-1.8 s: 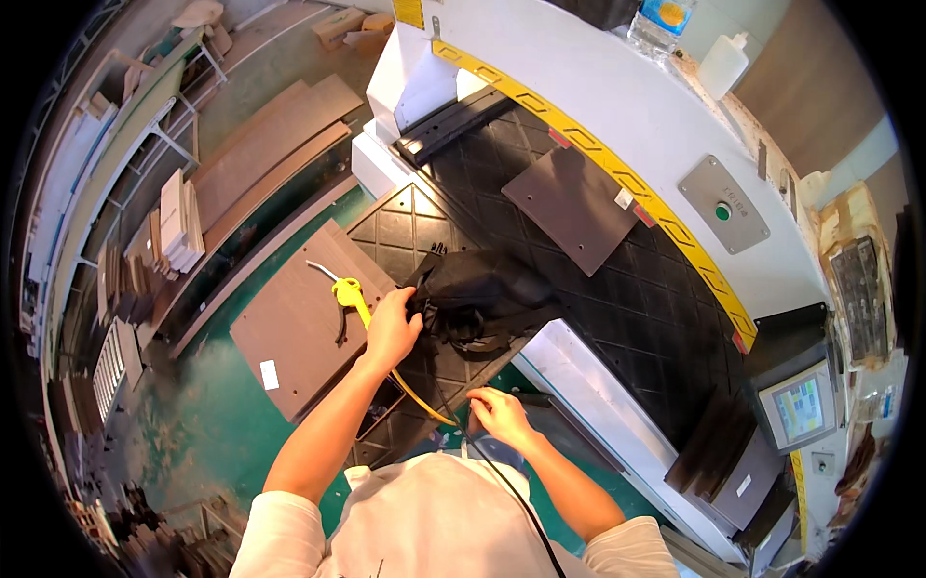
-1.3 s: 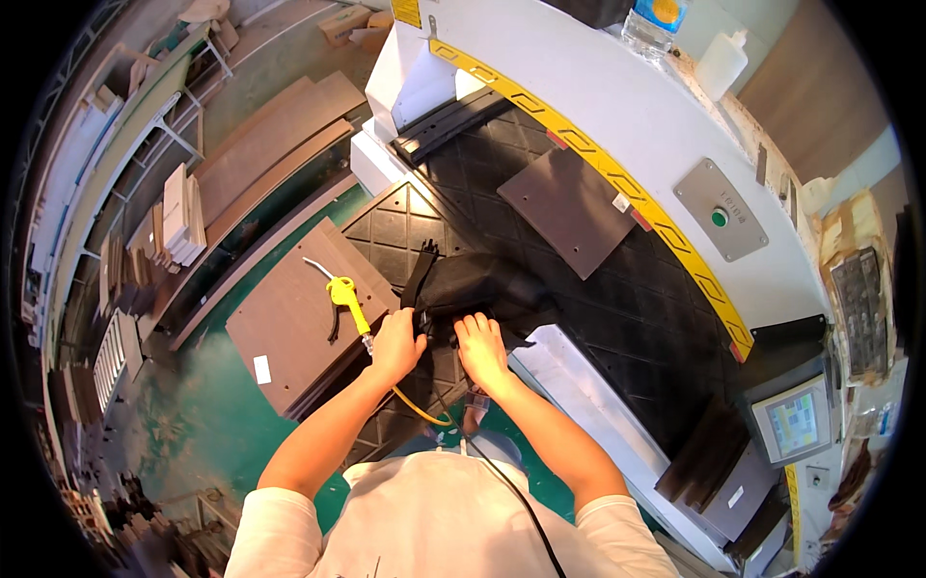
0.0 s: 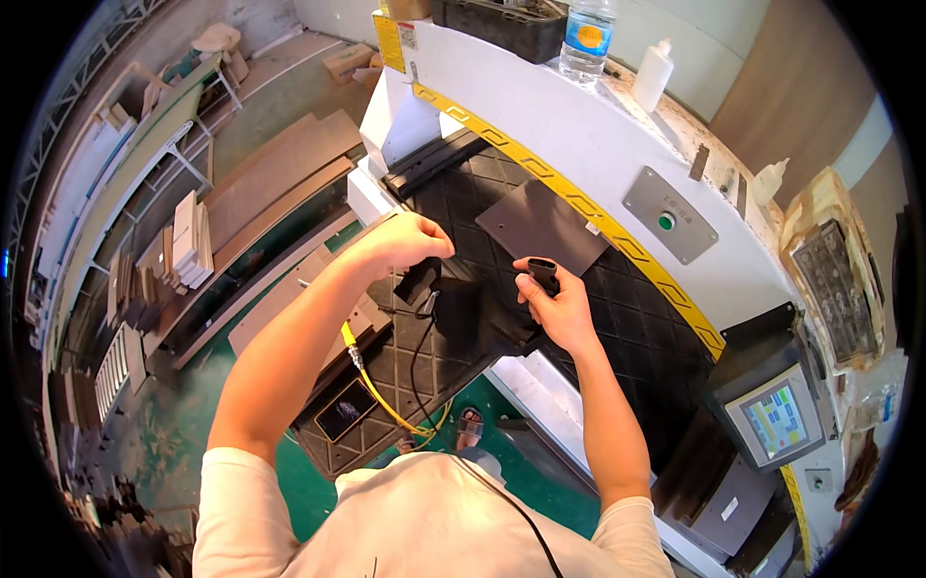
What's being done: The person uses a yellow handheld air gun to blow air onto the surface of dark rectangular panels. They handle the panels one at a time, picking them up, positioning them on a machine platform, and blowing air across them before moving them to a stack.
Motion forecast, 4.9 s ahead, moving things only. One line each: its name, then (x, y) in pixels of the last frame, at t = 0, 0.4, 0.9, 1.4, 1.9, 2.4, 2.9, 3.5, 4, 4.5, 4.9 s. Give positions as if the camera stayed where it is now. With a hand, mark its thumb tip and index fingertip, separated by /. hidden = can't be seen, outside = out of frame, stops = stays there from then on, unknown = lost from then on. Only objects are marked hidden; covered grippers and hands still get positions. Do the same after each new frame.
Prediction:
black waist bag: (477, 311) (518, 354) (527, 407) (537, 535) hidden hidden hidden hidden hidden hidden hidden
left hand: (450, 246)/(445, 252) (571, 296)/(542, 275) (570, 355)/(578, 321) (329, 546)/(329, 547) outside outside (314, 548)/(317, 544) (395, 569)/(388, 560) (397, 559)/(394, 548) (386, 556)/(396, 542) (397, 545)/(412, 534)
right hand: (519, 277)/(516, 267) (525, 329)/(529, 306) (547, 411)/(554, 406) (531, 558)/(535, 548) outside outside (571, 559)/(566, 552) (415, 572)/(414, 563) (421, 560)/(419, 553) outside outside

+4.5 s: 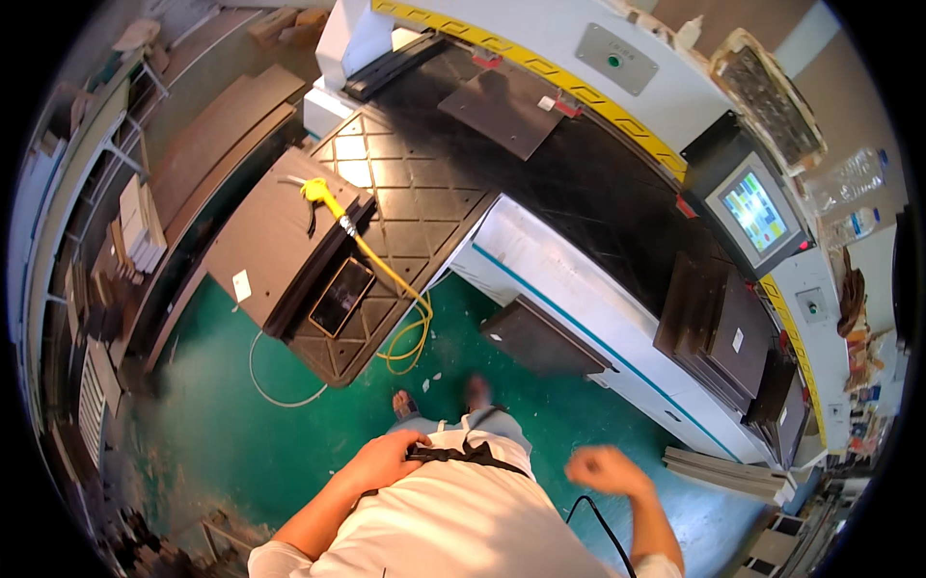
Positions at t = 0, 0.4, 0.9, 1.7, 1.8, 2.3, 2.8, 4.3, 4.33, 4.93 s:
yellow air gun: (317, 194) (317, 194) (317, 194) (317, 194) (317, 194) (317, 194) (317, 194) (565, 323) (570, 330) (573, 332)
black smartphone: (340, 296) (340, 296) (340, 296) (340, 296) (348, 291) (547, 235) hidden (648, 245) stops
left hand: (423, 460)/(429, 441) (430, 444)/(443, 426) (406, 371)/(413, 362) (356, 330)/(328, 285) (350, 322)/(328, 279) (531, 271)/(518, 224) (641, 265)/(635, 228) (521, 241)/(535, 216) (518, 214)/(526, 187) (517, 168)/(503, 143)
right hand: (560, 482)/(557, 475) (592, 523)/(594, 480) unknown

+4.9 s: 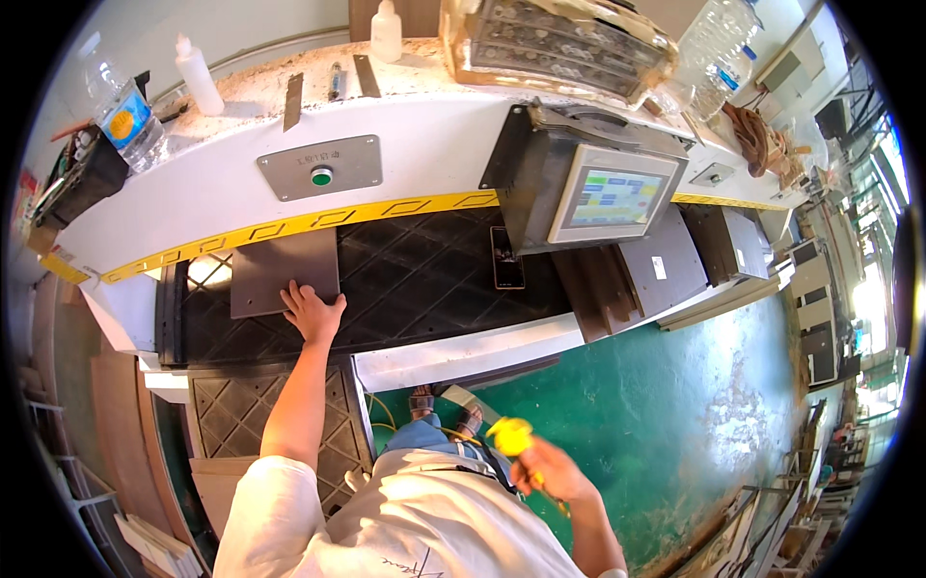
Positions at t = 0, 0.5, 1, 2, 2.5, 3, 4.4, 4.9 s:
yellow air gun: (512, 438) (473, 393) (430, 339) (446, 394) (449, 409) (453, 399) (426, 405) (426, 434)
dark rectangular panel with white label: (285, 273) (292, 298) (294, 307) (322, 290) (311, 286) hidden hidden (282, 269)
left hand: (339, 296)/(307, 287) (283, 378)/(260, 347) (326, 384)/(311, 353) (282, 372)/(282, 343) (338, 346)/(292, 321) unknown
right hand: (530, 445)/(517, 446) (478, 416)/(473, 405) (428, 366)/(428, 361) (445, 416)/(429, 404) (462, 437)/(440, 419) (463, 438)/(446, 406) (430, 436)/(417, 410) (444, 446)/(419, 438)

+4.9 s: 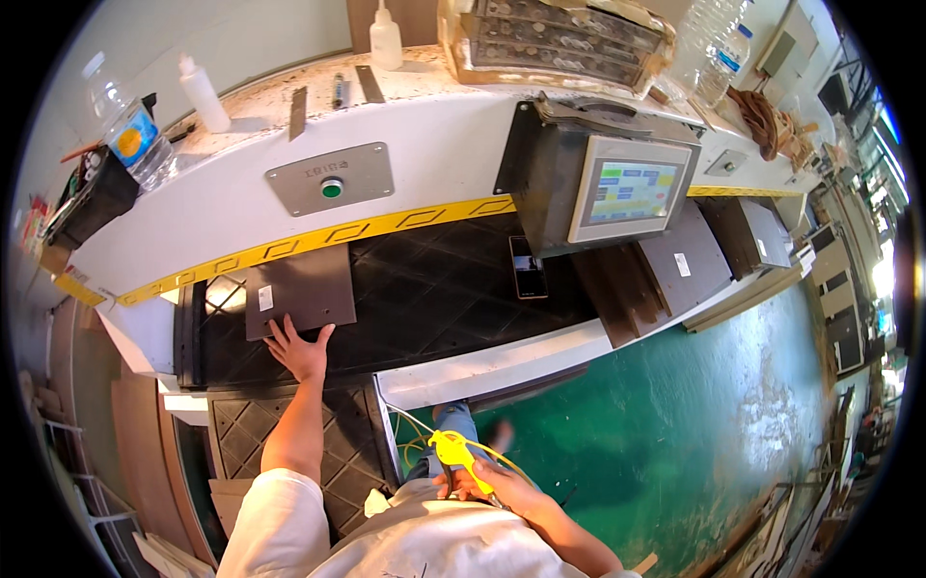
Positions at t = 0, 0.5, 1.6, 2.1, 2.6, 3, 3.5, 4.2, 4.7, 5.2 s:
yellow air gun: (453, 451) (458, 444) (477, 453) (474, 444) (475, 449) (467, 450) (476, 443) (464, 439) (526, 454) (648, 484)
right hand: (471, 462)/(445, 455) (466, 475)/(449, 454) (485, 482)/(467, 459) (485, 477)/(468, 460) (480, 485)/(464, 466) (476, 478)/(456, 458) (481, 475)/(463, 459) (477, 470)/(461, 452) (537, 475)/(526, 463) (620, 521)/(619, 503)

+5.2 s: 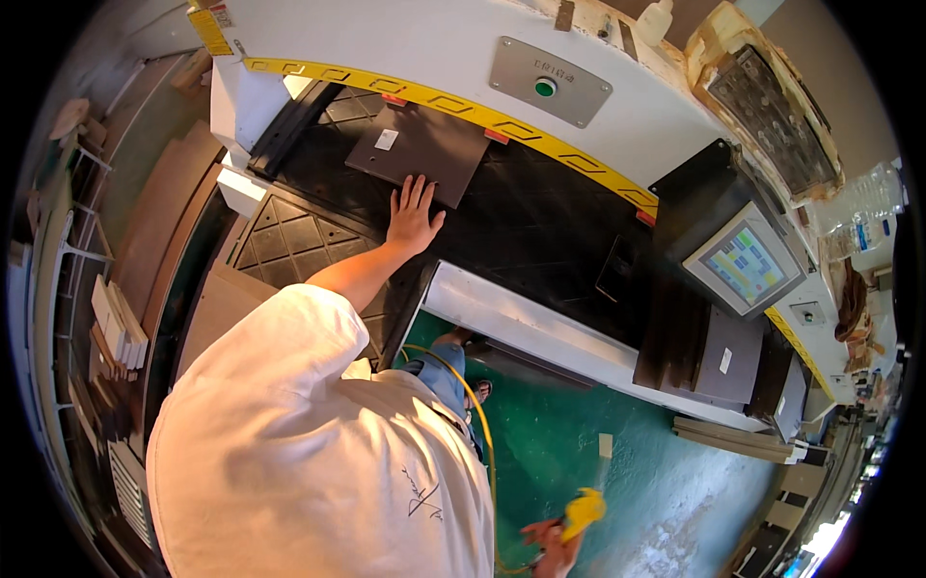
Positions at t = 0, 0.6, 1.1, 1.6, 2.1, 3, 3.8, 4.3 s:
yellow air gun: (583, 512) (555, 490) (565, 444) (535, 439) (537, 277) (484, 309) (673, 438) (701, 388)
dark rectangular panel with white label: (420, 152) (420, 152) (420, 152) (419, 157) (420, 248) (433, 249) (724, 383) (746, 366)
left hand: (442, 212)/(432, 181) (438, 211)/(434, 184) (440, 212)/(437, 184) (445, 222)/(441, 194) (452, 348)/(457, 320) (363, 268)/(352, 254) (656, 326)/(654, 305) (379, 301)/(378, 292)
right hand: (539, 527)/(548, 511) (520, 507)/(524, 500) (523, 463)/(524, 457) (520, 460)/(523, 453) (520, 305)/(525, 299) (471, 328)/(477, 326) (660, 427)/(656, 423) (687, 388)/(679, 386)

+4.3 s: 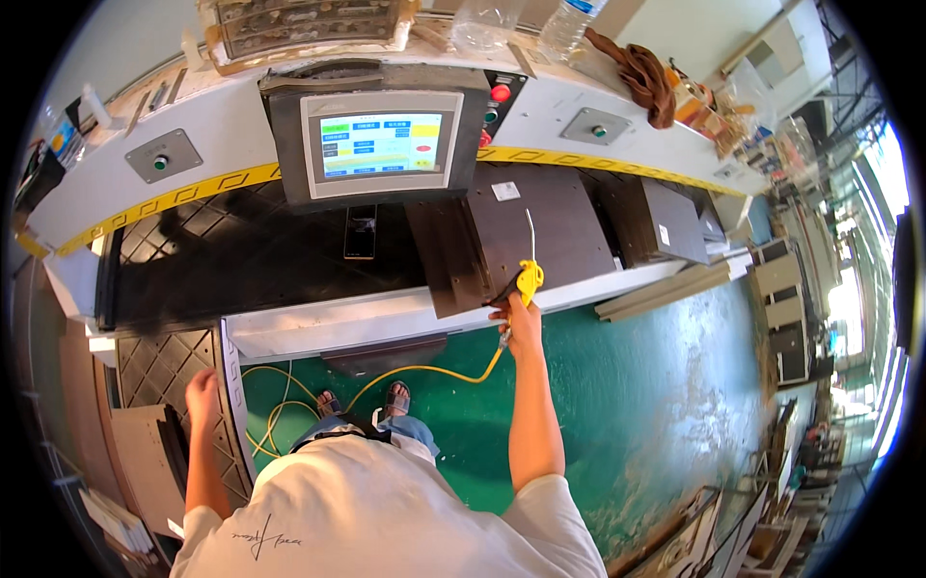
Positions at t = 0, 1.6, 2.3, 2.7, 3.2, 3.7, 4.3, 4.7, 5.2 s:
yellow air gun: (530, 280) (382, 381) (235, 368) (295, 309) (264, 328) (240, 290) (288, 372) (384, 374) (253, 335)
dark rectangular panel with white label: (538, 231) (507, 239) stops
dark rectangular panel with white label: (143, 460) (157, 466) (171, 432) (198, 307) (234, 299) (245, 295) (245, 300) (241, 297) (190, 270)
left hand: (212, 374)/(210, 367) (185, 469)/(192, 476) (208, 450)/(207, 440) (212, 350)/(218, 341) (257, 354)/(271, 357) (210, 287)/(197, 272) (197, 293)/(190, 281) (248, 348)/(250, 316) (174, 283)/(175, 262)
right hand: (513, 290)/(505, 293) (398, 376)/(389, 393) (250, 388)/(256, 385) (292, 336)/(302, 331) (268, 336)/(278, 343) (236, 307)/(252, 303) (298, 372)/(306, 382) (394, 387)/(374, 402) (258, 353)/(259, 367)

